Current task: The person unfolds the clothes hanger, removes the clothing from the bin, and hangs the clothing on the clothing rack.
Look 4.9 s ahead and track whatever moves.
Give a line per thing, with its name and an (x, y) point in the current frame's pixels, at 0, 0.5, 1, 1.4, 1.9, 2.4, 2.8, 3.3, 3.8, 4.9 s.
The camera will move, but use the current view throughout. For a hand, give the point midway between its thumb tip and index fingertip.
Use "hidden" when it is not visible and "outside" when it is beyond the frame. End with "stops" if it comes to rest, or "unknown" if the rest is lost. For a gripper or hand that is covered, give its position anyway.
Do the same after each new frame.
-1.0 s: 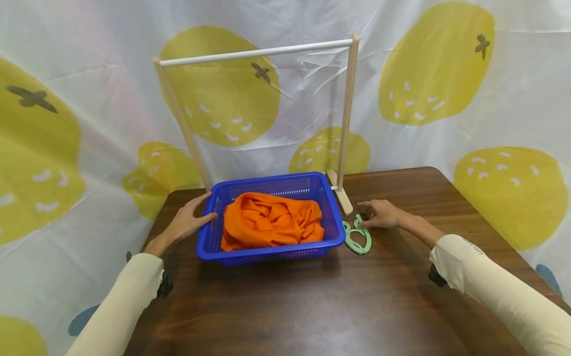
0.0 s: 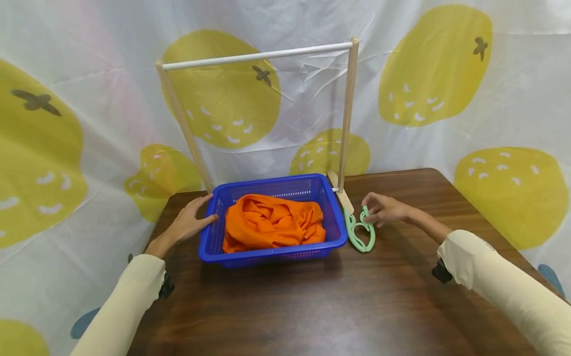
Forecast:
green folding clothes hanger: (365, 248) (367, 234) (360, 208) (341, 200) (319, 207) (300, 212) (287, 213) (283, 213) (283, 204) (288, 188)
left hand: (222, 203) (222, 203) (223, 195) (233, 189) (254, 183) (267, 177) (273, 175) (273, 175) (261, 176) (249, 193)
right hand: (363, 211) (367, 195) (361, 170) (346, 161) (320, 168) (302, 172) (291, 173) (288, 172) (293, 165) (313, 152)

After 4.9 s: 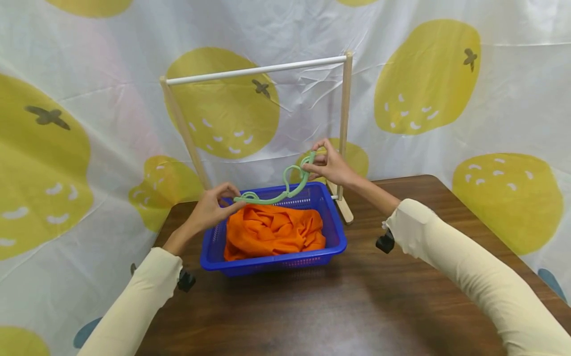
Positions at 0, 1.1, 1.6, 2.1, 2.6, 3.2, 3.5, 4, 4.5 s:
green folding clothes hanger: (287, 195) (283, 192) (276, 185) (276, 180) (275, 180) (282, 181) stops
left hand: (249, 200) (257, 195) (252, 191) (252, 189) (253, 193) (258, 194) stops
right hand: (311, 160) (312, 161) (313, 171) (314, 185) (311, 190) (291, 186) (286, 183) stops

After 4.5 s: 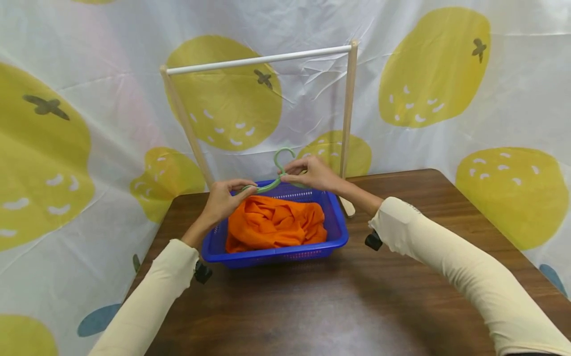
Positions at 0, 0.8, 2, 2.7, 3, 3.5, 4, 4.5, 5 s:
left hand: (262, 188) (260, 183) (265, 178) (234, 180) (223, 188) (221, 198) (242, 198) (248, 195) (252, 192)

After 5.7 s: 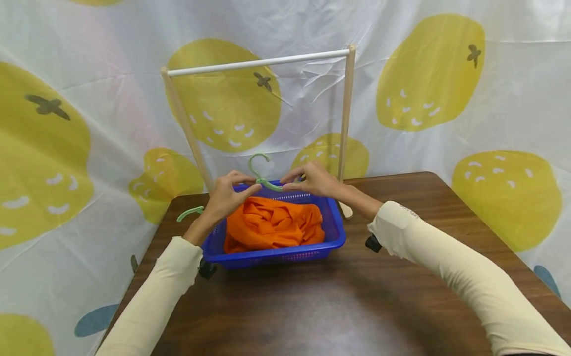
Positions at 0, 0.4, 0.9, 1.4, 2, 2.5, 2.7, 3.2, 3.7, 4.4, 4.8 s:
green folding clothes hanger: (260, 180) (257, 181) (256, 179) (257, 179) (257, 180) (255, 181) (253, 181) (243, 178) (242, 178) (260, 177) (276, 171)
left hand: (264, 184) (262, 185) (261, 184) (262, 184) (261, 185) (258, 186) (257, 185) (248, 184) (248, 183) (264, 183) (250, 192)
right hand: (286, 187) (288, 186) (290, 181) (283, 177) (278, 170) (296, 157) (302, 155) (316, 160) (320, 177) (297, 189) (309, 184)

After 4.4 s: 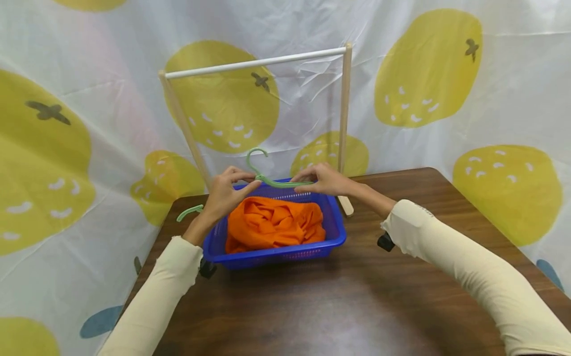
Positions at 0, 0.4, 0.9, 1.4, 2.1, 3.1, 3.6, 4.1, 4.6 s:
green folding clothes hanger: (260, 177) (276, 171) (287, 173) (300, 171) (314, 179) (314, 178) (307, 183) (305, 180) (300, 179)
left hand: (264, 182) (249, 191) (252, 193) (247, 193) (236, 196) (240, 204) (240, 205) (242, 197) (254, 191)
right hand: (297, 188) (309, 183) (293, 179) (301, 176) (315, 182) (315, 180) (308, 186) (308, 183) (303, 181)

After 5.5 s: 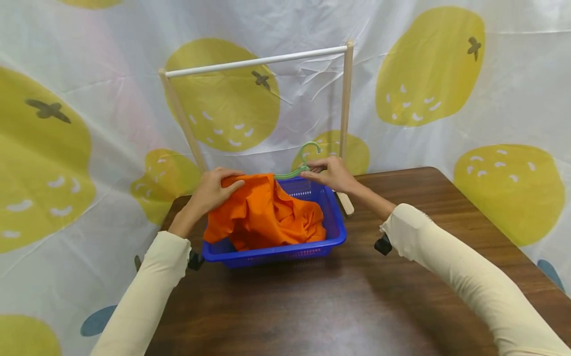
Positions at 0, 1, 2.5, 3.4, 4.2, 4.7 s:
green folding clothes hanger: (304, 168) (289, 169) (278, 166) (272, 168) (263, 171) (247, 163)
left hand: (251, 180) (266, 176) (271, 173) (271, 174) (269, 175) (258, 168)
right hand: (306, 171) (290, 172) (287, 174) (280, 174) (280, 178) (291, 187)

